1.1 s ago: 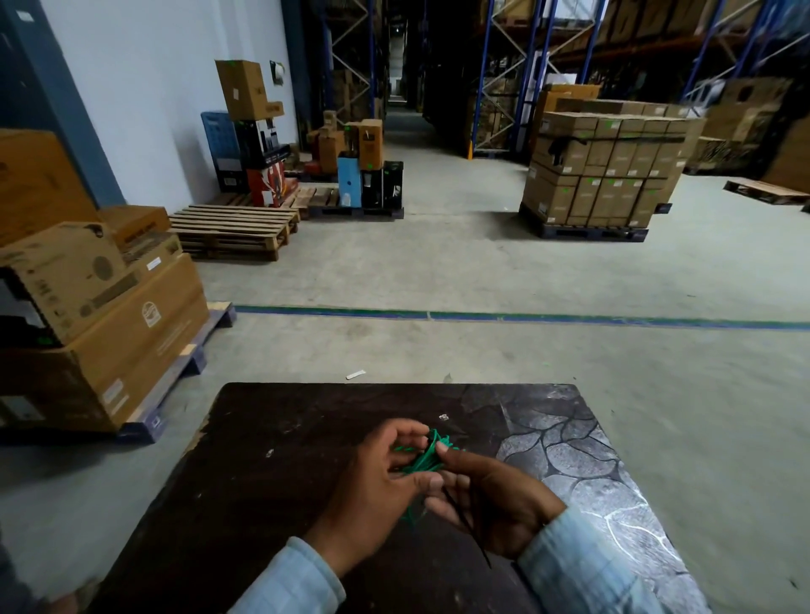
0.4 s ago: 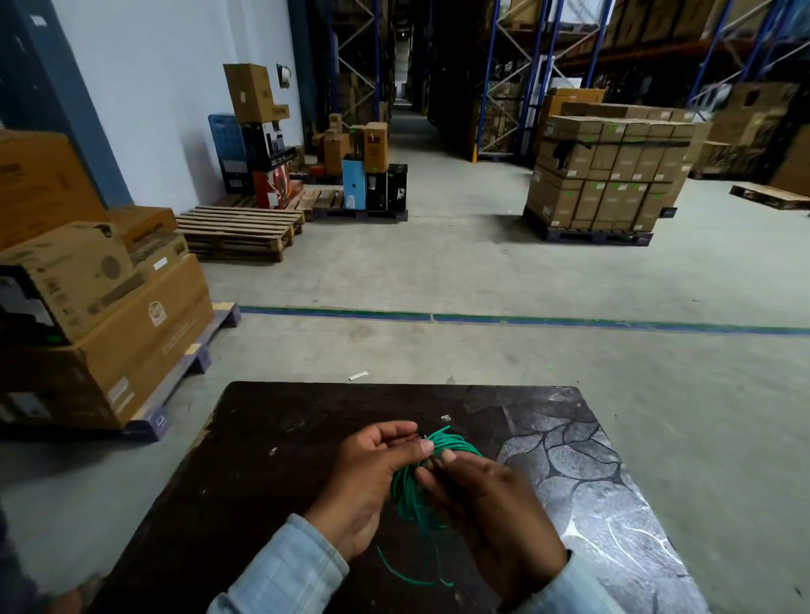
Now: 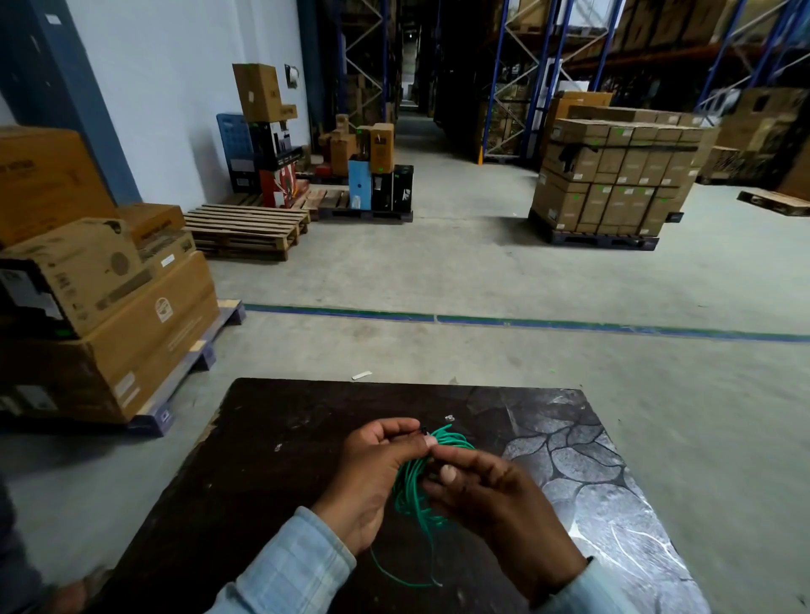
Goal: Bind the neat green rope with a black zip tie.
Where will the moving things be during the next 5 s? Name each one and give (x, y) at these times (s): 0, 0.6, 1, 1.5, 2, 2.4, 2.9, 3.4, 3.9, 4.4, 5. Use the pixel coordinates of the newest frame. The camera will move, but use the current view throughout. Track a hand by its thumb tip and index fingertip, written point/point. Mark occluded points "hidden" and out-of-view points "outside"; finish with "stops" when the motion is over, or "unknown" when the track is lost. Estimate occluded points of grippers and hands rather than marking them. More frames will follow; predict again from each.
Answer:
green rope coil: (427, 477) (436, 491) (440, 490) (441, 483) (438, 483) (431, 490) (439, 492) (438, 466) (442, 464) (442, 462) (445, 474)
black zip tie: (445, 452) (452, 438) (446, 440) (449, 432) (454, 434) (454, 446) (454, 437) (468, 420) (476, 425) (459, 419) (465, 417)
left hand: (434, 443)/(420, 427) (444, 453)/(439, 440) (439, 442)/(442, 428) (444, 437)/(446, 421) (449, 441)/(451, 421) (453, 442)/(453, 431) (449, 433)/(449, 421) (420, 400)/(426, 401) (430, 393)/(432, 392) (426, 401)/(431, 389) (425, 398)/(441, 403)
right hand: (432, 470)/(426, 457) (456, 446)/(450, 453) (457, 451)/(456, 465) (466, 444)/(458, 456) (463, 439)/(454, 453) (459, 447)/(456, 447) (459, 438)/(455, 439) (493, 414)/(477, 416) (484, 425)/(478, 402) (476, 435)/(472, 418) (482, 422)/(467, 434)

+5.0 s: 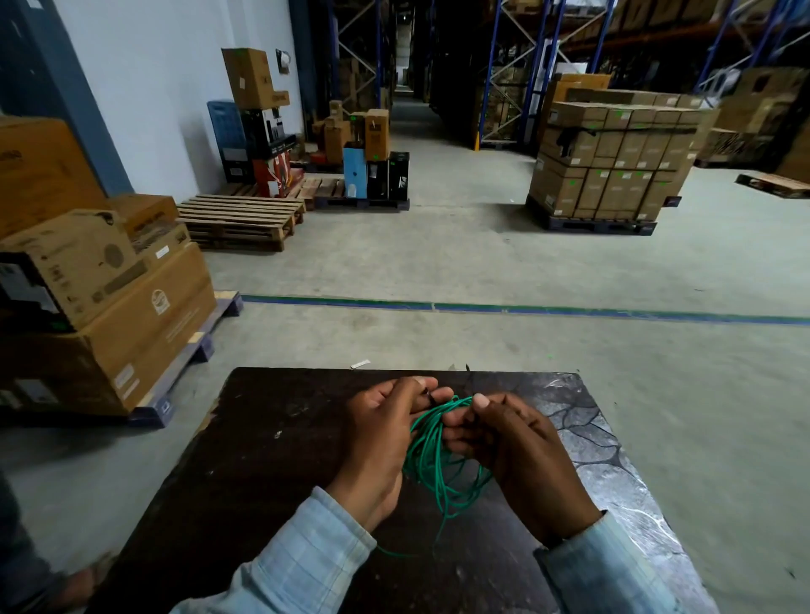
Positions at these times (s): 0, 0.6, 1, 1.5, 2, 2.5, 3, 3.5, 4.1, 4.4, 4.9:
green rope coil: (442, 453) (445, 454) (445, 458) (447, 460) (451, 466) (439, 459) (438, 450) (464, 465) (460, 441) (445, 425) (422, 494)
black zip tie: (461, 398) (450, 395) (451, 398) (453, 399) (454, 400) (449, 410) (446, 407) (437, 395) (458, 378) (485, 385) (452, 500)
left hand: (422, 380)/(437, 384) (429, 386)/(437, 382) (437, 386)/(447, 386) (439, 396)/(450, 391) (449, 408)/(461, 406) (447, 394)/(449, 396) (434, 383)/(438, 391) (408, 357)/(414, 365) (462, 417)/(443, 406) (441, 471)/(447, 445) (423, 513)/(413, 522)
right hand: (477, 401)/(463, 413) (476, 405)/(463, 414) (467, 418)/(462, 428) (467, 417)/(459, 430) (464, 409)/(451, 422) (457, 414)/(450, 411) (457, 414)/(462, 424) (462, 423)/(472, 427) (472, 417)/(479, 420) (476, 417)/(482, 415) (453, 517)/(449, 510)

